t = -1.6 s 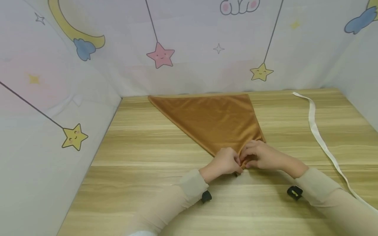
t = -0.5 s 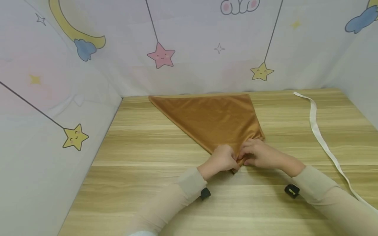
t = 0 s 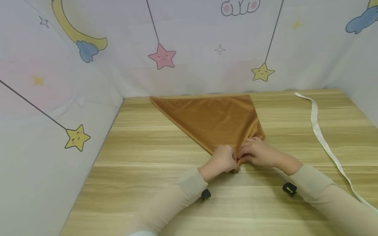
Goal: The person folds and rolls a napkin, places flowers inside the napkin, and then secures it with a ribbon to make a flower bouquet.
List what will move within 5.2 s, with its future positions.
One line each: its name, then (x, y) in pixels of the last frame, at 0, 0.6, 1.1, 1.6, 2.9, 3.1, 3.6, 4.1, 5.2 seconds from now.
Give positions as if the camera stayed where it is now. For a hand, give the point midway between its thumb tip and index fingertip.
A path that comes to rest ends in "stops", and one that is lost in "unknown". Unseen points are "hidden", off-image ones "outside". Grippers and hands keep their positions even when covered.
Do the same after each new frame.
brown satin napkin: (219, 122) (218, 122) (217, 121) (217, 121) (215, 120) (215, 120) (215, 120) (214, 120) (211, 119)
left hand: (232, 168) (228, 163) (229, 162) (227, 164) (225, 159) (223, 159) (222, 158) (220, 157) (216, 154)
right hand: (234, 160) (232, 159) (231, 157) (230, 157) (226, 154) (226, 154) (224, 151) (224, 150) (220, 146)

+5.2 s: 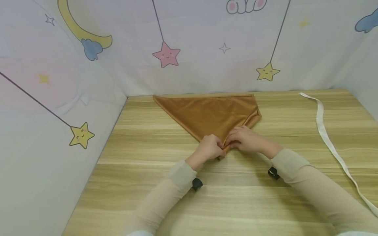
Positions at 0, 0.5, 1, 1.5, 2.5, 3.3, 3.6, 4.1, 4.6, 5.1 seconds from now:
left hand: (220, 154) (216, 152) (215, 153) (214, 152) (212, 152) (212, 151) (212, 151) (209, 153) stops
right hand: (223, 146) (224, 144) (222, 142) (222, 144) (224, 141) (227, 139) stops

